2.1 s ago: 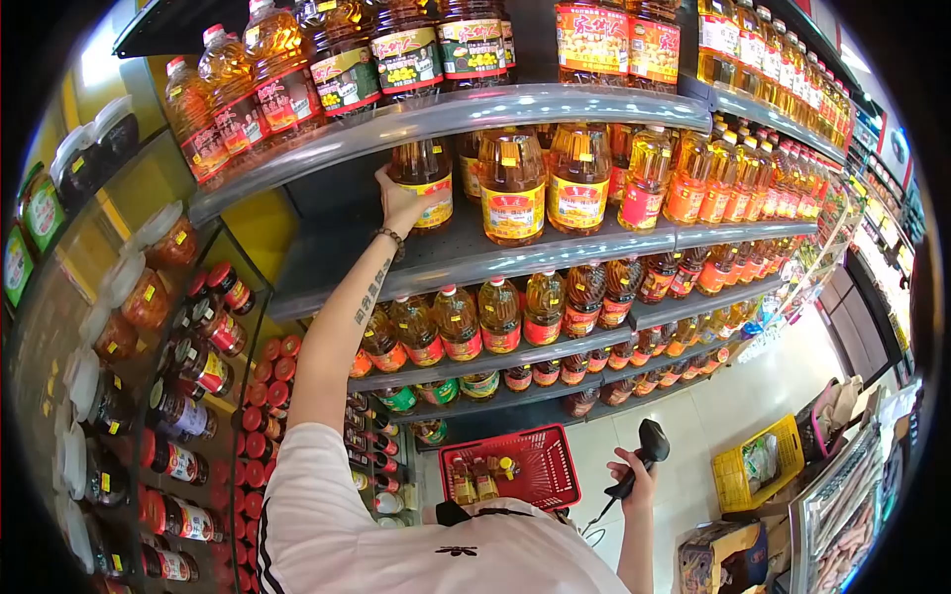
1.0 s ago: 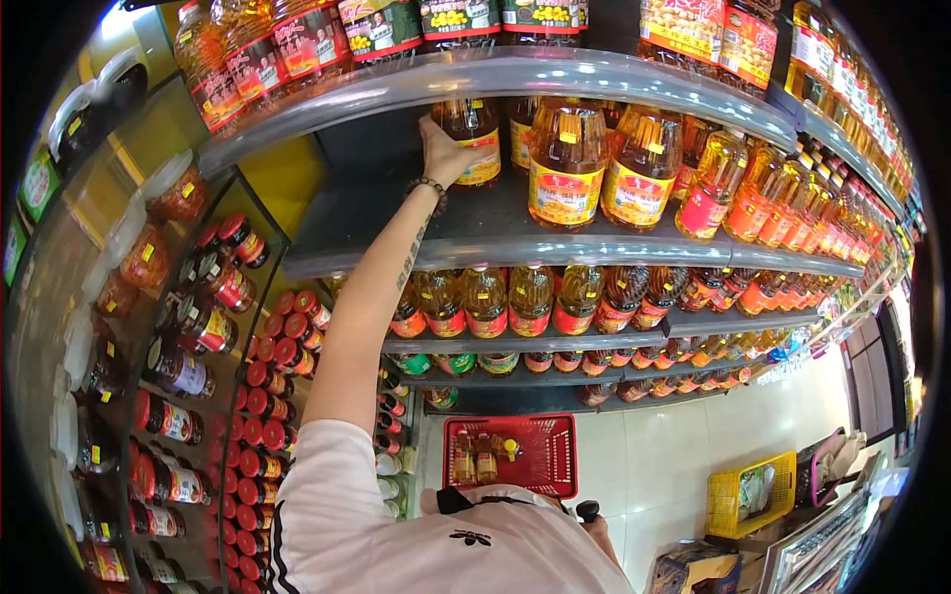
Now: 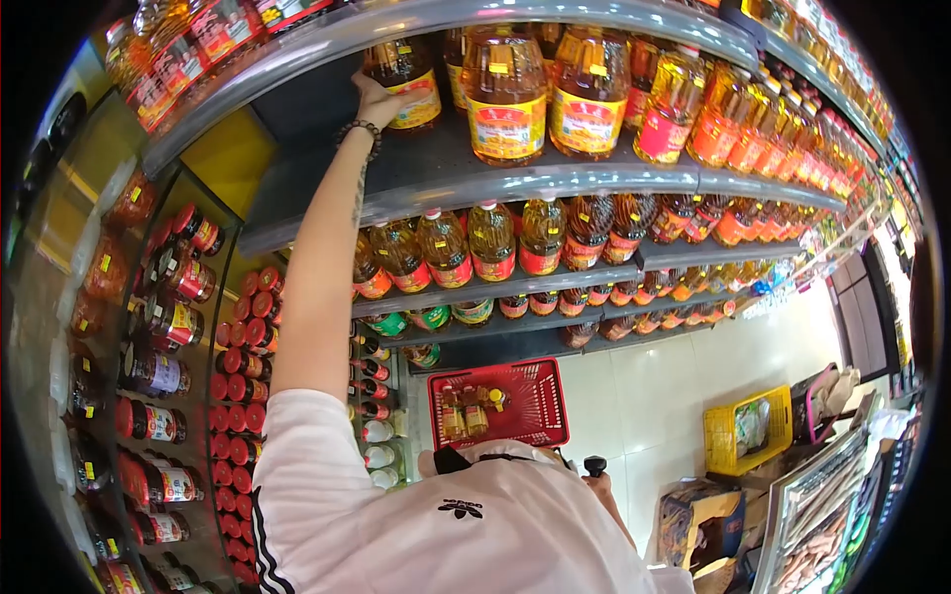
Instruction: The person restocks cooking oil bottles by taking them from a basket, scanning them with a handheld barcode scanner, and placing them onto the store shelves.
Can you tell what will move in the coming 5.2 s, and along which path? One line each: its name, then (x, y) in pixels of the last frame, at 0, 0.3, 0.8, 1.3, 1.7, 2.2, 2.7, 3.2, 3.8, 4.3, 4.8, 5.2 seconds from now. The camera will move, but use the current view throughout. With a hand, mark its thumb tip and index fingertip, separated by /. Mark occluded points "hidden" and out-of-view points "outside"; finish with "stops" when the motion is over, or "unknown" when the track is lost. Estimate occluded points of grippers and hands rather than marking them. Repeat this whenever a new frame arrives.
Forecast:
black handheld barcode scanner: (594, 466) (595, 467) (604, 449) (595, 461) (597, 458) (590, 487) (585, 511) (583, 490) (569, 432) (548, 375) (571, 373) (561, 353)
large yellow-label oil jug: (505, 98) (504, 96) (500, 98) (497, 97) (494, 97) hidden hidden hidden hidden hidden (487, 114) (487, 114)
large oil jug with yellow cap and hang tag: (492, 398) (492, 398) (492, 398) (492, 398) (492, 398) (492, 398) (492, 398) (490, 398) (515, 394) (470, 404) (500, 341) (469, 324)
left hand: (429, 93)/(366, 66) (518, 119)/(460, 73) (531, 132)/(462, 100) (531, 153)/(454, 95) (528, 151)/(447, 98) (484, 332)/(479, 332) (499, 413)/(496, 414) (510, 403)/(505, 404) (514, 423)/(516, 414) (376, 391)/(405, 360) (466, 364)/(446, 312) (462, 388)/(453, 316)
right hand: (582, 478)/(589, 477) (582, 478)/(588, 479) (591, 461)/(598, 459) (582, 473)/(590, 472) (585, 469)/(592, 468) (578, 498)/(585, 496) (574, 521)/(581, 519) (572, 502)/(580, 500) (559, 447)/(562, 445) (550, 401)/(515, 394) (565, 400)/(526, 380) (548, 394)/(526, 357)

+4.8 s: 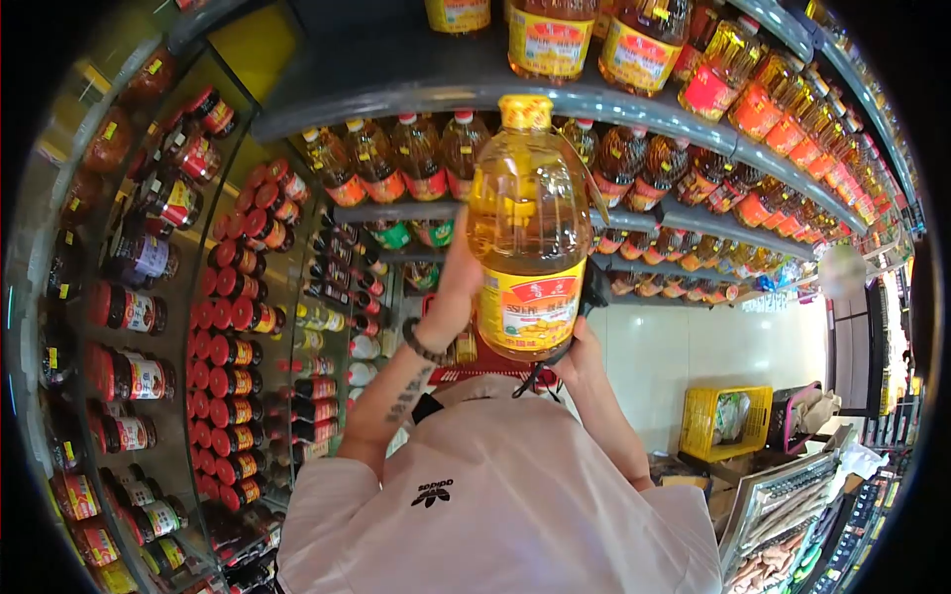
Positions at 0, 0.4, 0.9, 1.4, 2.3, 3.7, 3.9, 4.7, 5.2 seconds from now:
black handheld barcode scanner: (590, 294) (587, 265) (561, 267) (527, 358) (518, 325) (529, 359) (542, 359) (561, 315) (584, 319)
large oil jug with yellow cap and hang tag: (528, 238) (502, 209) (391, 219) (354, 247) (363, 235) (371, 259) (376, 256) (453, 283) (496, 276)
left hand: (491, 250)/(474, 200) (487, 271)/(482, 204) (341, 276)/(394, 228) (325, 320)/(357, 257) (313, 309)/(365, 248) (334, 324)/(370, 275) (338, 323)/(378, 270) (421, 355)/(438, 281) (468, 350)/(472, 270)
right hand: (581, 320)/(540, 295) (570, 303)/(547, 267) (528, 318)/(523, 272) (536, 422)/(537, 419) (514, 382)/(503, 338) (520, 411)/(513, 381) (523, 406)/(520, 370) (541, 345)/(532, 311) (569, 334)/(560, 311)

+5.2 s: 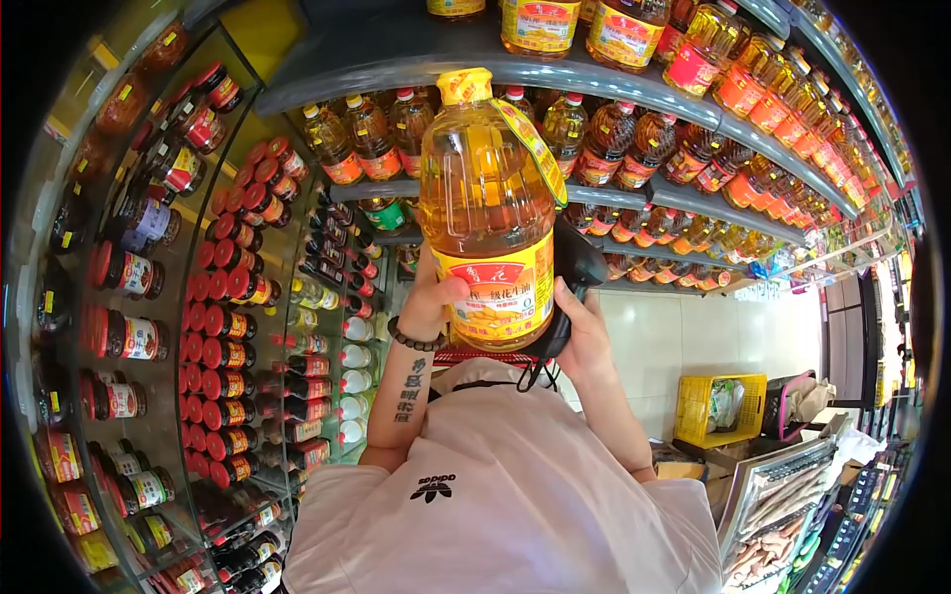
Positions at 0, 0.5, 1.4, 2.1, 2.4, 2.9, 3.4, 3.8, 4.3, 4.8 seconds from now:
black handheld barcode scanner: (575, 267) (580, 261) (569, 254) (563, 243) (578, 235) (587, 211) (604, 240) (635, 263) (636, 270) (626, 273)
large oil jug with yellow cap and hang tag: (489, 220) (499, 213) (505, 206) (500, 197) (510, 201) (497, 181) (436, 61) (440, 16) outside outside
left hand: (462, 288)/(466, 219) (477, 270)/(479, 207) (410, 207)/(463, 179) (431, 199)/(461, 172) (511, 265)/(472, 166) (515, 251)/(468, 151) (439, 49)/(443, 45) (449, 6)/(442, 5) outside outside
right hand: (561, 280)/(552, 263) (566, 273)/(556, 256) (558, 268)/(535, 247) (549, 258)/(531, 235) (539, 286)/(538, 227) (530, 279)/(556, 195) (567, 272)/(571, 233) (593, 286)/(604, 260) (597, 290)/(615, 263) (586, 293)/(603, 272)

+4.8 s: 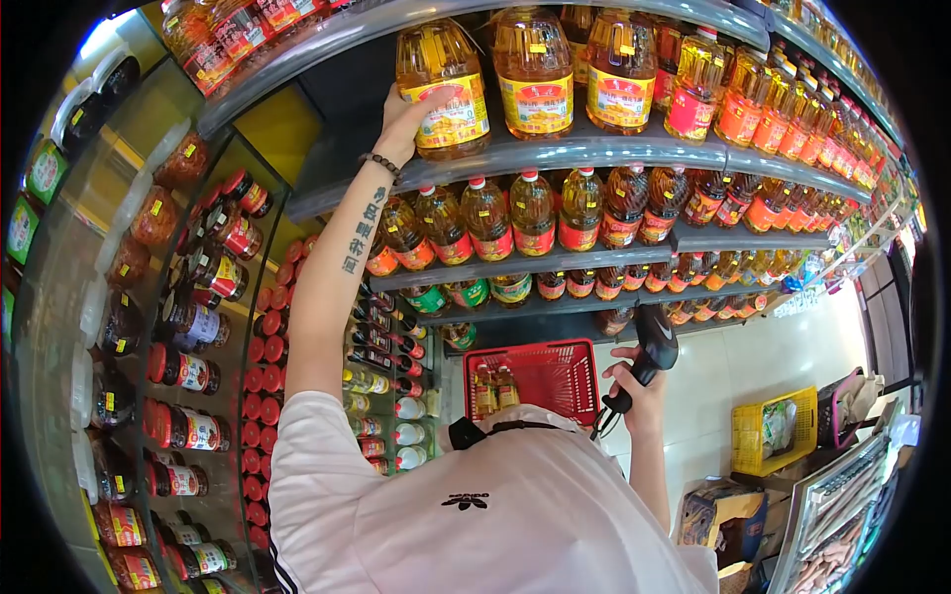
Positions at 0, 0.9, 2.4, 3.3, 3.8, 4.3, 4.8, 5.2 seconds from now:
black handheld barcode scanner: (654, 345) hidden (612, 402) (601, 445) (614, 490) (616, 488) (612, 484) (603, 439)
small red-capped oil bottle: (483, 392) (483, 392) (483, 392) (483, 392) (483, 392) (483, 384) (490, 390) (479, 434)
left hand: (448, 92)/(433, 80) (461, 103)/(427, 71) (470, 354)/(463, 323) (481, 430)/(475, 428) (491, 403)/(478, 396) (493, 395)/(478, 387) (501, 404)/(488, 396) (490, 442)/(485, 427)

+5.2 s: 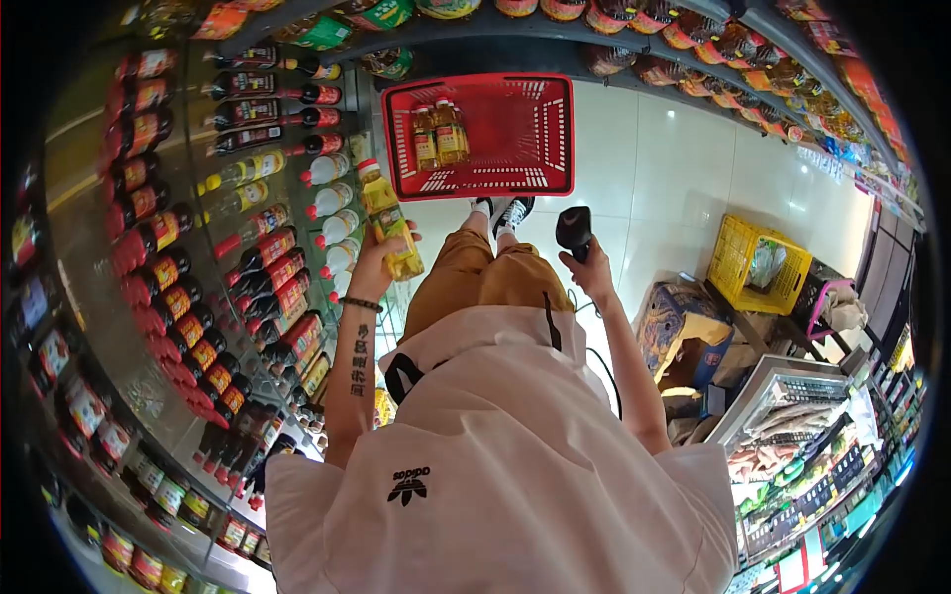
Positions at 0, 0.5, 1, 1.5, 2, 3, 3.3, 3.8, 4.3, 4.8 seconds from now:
black handheld barcode scanner: (574, 233) (555, 212) (496, 202) (371, 147) (301, 122) (158, 316) (154, 306) (173, 217) (230, 153) (446, 153)
small red-capped oil bottle: (389, 223) (346, 275) (289, 269) (234, 222) (173, 178) (104, 266) (102, 268) (103, 239) hidden hidden
left hand: (400, 240)/(396, 214) (332, 286)/(343, 262) (268, 285)/(275, 255) (219, 238)/(230, 207) (144, 180)/(171, 148) (88, 286)/(93, 214) (87, 287)/(95, 216) (91, 260)/(103, 176) unknown
right hand: (562, 254)/(576, 246) (542, 241)/(556, 225) (491, 234)/(511, 208) (367, 183)/(380, 153) (302, 176)/(303, 145) (160, 392)/(195, 311) (157, 380)/(194, 312) (176, 289)/(207, 228) (234, 236)/(259, 168) (438, 238)/(436, 172)

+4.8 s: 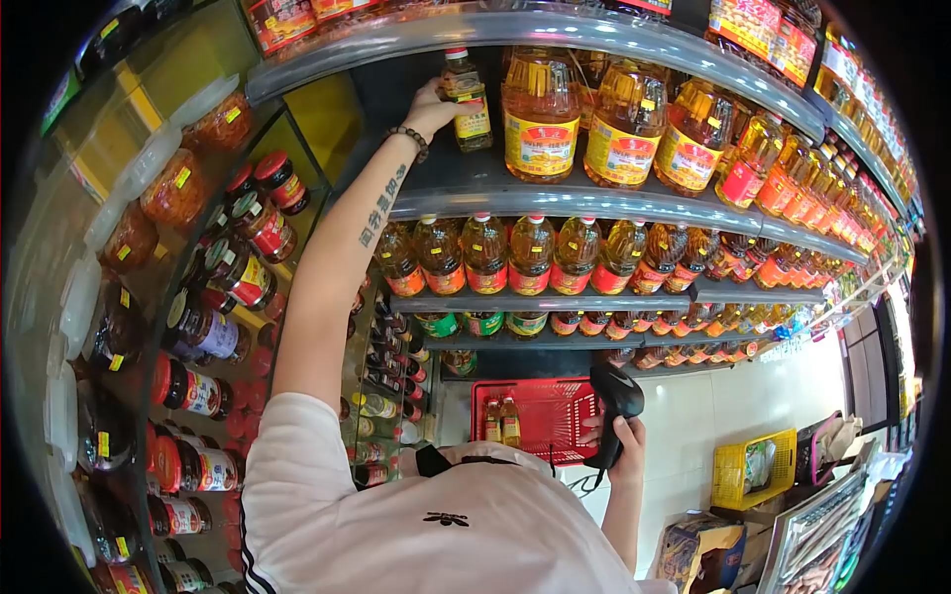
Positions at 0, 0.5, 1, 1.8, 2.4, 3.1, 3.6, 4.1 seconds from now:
black handheld barcode scanner: (615, 396) (645, 431) (637, 426) (577, 496) (583, 517) (592, 417) (537, 419) (531, 420)
small red-capped oil bottle: (493, 422) (493, 422) (493, 422) (493, 422) (493, 417) (506, 385) (472, 362) (458, 362)
left hand: (481, 108)/(462, 86) (482, 97)/(474, 73) (459, 91)/(437, 77) (503, 447)/(495, 444) (500, 430)/(489, 425) (503, 394)/(501, 387) (492, 387)/(468, 363) (482, 387)/(455, 366)
right hand: (618, 418)/(603, 407) (644, 445)/(634, 437) (635, 439)/(627, 436) (572, 505)/(579, 505) (578, 525)/(583, 527) (590, 437)/(591, 429) (550, 459)/(551, 434) (543, 462)/(536, 426)

